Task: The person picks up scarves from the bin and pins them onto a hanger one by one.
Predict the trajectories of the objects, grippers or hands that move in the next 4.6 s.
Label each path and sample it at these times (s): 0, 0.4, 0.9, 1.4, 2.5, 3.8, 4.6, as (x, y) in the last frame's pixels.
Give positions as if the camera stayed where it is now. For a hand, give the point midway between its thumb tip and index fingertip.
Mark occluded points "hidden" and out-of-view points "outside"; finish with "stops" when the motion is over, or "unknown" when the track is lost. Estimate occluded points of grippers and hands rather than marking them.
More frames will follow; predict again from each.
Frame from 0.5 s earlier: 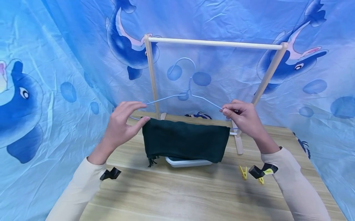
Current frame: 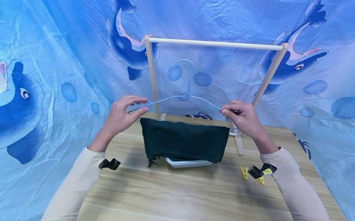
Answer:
light blue wire hanger: (189, 96) (189, 96) (190, 95) (187, 94) (181, 89) stops
dark green scarf: (185, 141) (185, 141) (185, 141) (185, 140) (180, 134) stops
yellow clothespin: (261, 180) (261, 180) (261, 180) (261, 180) (261, 180) (262, 177) (260, 172)
left hand: (143, 105) (143, 108) (141, 109) (140, 108) (133, 104) stops
right hand: (220, 111) (220, 111) (220, 110) (218, 110) (256, 116) (256, 170) (254, 172)

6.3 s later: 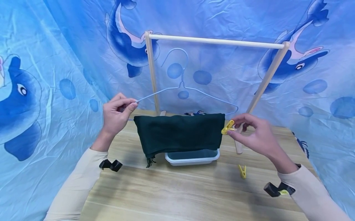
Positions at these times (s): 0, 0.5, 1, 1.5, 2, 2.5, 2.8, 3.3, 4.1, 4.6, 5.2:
yellow clothespin: (227, 128) (197, 113) (171, 108) (151, 110) (144, 113) (143, 115) (144, 116) (142, 115) (139, 114) stops
right hand: (228, 128) (197, 114) (170, 107) (149, 108) (141, 110) (139, 111) (139, 114) (137, 114) (153, 113) (192, 114) (223, 131)

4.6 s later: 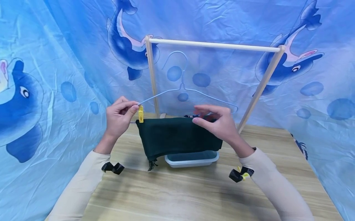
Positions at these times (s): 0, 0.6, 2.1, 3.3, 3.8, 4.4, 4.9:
yellow clothespin: (242, 174) (242, 174) (243, 173) (245, 162) (248, 156) (248, 138) (246, 119)
right hand: (192, 114) (222, 132) (239, 168) (241, 163) (245, 155) (247, 140) (246, 121)

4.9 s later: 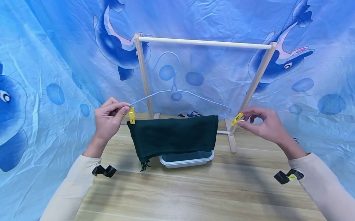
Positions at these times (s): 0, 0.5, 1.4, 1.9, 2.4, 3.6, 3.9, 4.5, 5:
light blue wire hanger: (174, 90) (175, 90) (176, 92) (173, 91) (176, 93) (178, 95) (181, 96) (184, 96) (189, 95)
dark green scarf: (173, 136) (173, 137) (175, 138) (173, 137) (174, 139) (176, 141) (178, 143) (181, 144) (185, 144)
yellow clothespin: (132, 115) (132, 115) (132, 117) (132, 117) (133, 118) (135, 119) (137, 120) (139, 121) (142, 118)
yellow clothespin: (237, 119) (228, 113) (221, 115) (220, 114) (220, 117) (222, 121) (225, 124) (228, 126) (233, 125)
left hand: (125, 106) (125, 106) (125, 107) (124, 107) (125, 109) (129, 109) (131, 111) (133, 111) (136, 110)
right hand: (238, 121) (230, 115) (221, 116) (219, 115) (225, 114) (205, 106) (208, 109) (211, 109) (217, 108)

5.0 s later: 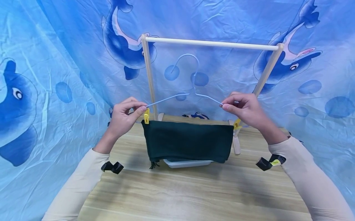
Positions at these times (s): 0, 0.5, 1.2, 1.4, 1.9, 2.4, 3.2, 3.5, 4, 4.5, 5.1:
light blue wire hanger: (193, 94) (204, 91) (221, 83) (225, 80) (238, 70) (245, 59) (235, 56) (232, 59) (228, 67) (224, 71) (223, 72)
dark green scarf: (188, 142) (196, 139) (208, 136) (211, 134) (220, 128) (229, 115) (226, 109) (224, 110) (223, 112) (217, 115) (217, 113)
yellow clothespin: (146, 116) (156, 111) (168, 102) (172, 99) (184, 88) (196, 76) (196, 72) (196, 74) (197, 79) (191, 83) (193, 81)
yellow clothespin: (237, 125) (247, 125) (264, 125) (269, 124) (280, 120) (285, 110) (271, 103) (266, 104) (262, 107) (255, 111) (253, 111)
left hand: (141, 107) (136, 97) (143, 92) (146, 91) (149, 90) stops
right hand: (221, 107) (232, 105) (250, 101) (255, 99) (267, 91) (274, 80) (258, 73) (253, 75) (250, 80) (244, 86) (241, 87)

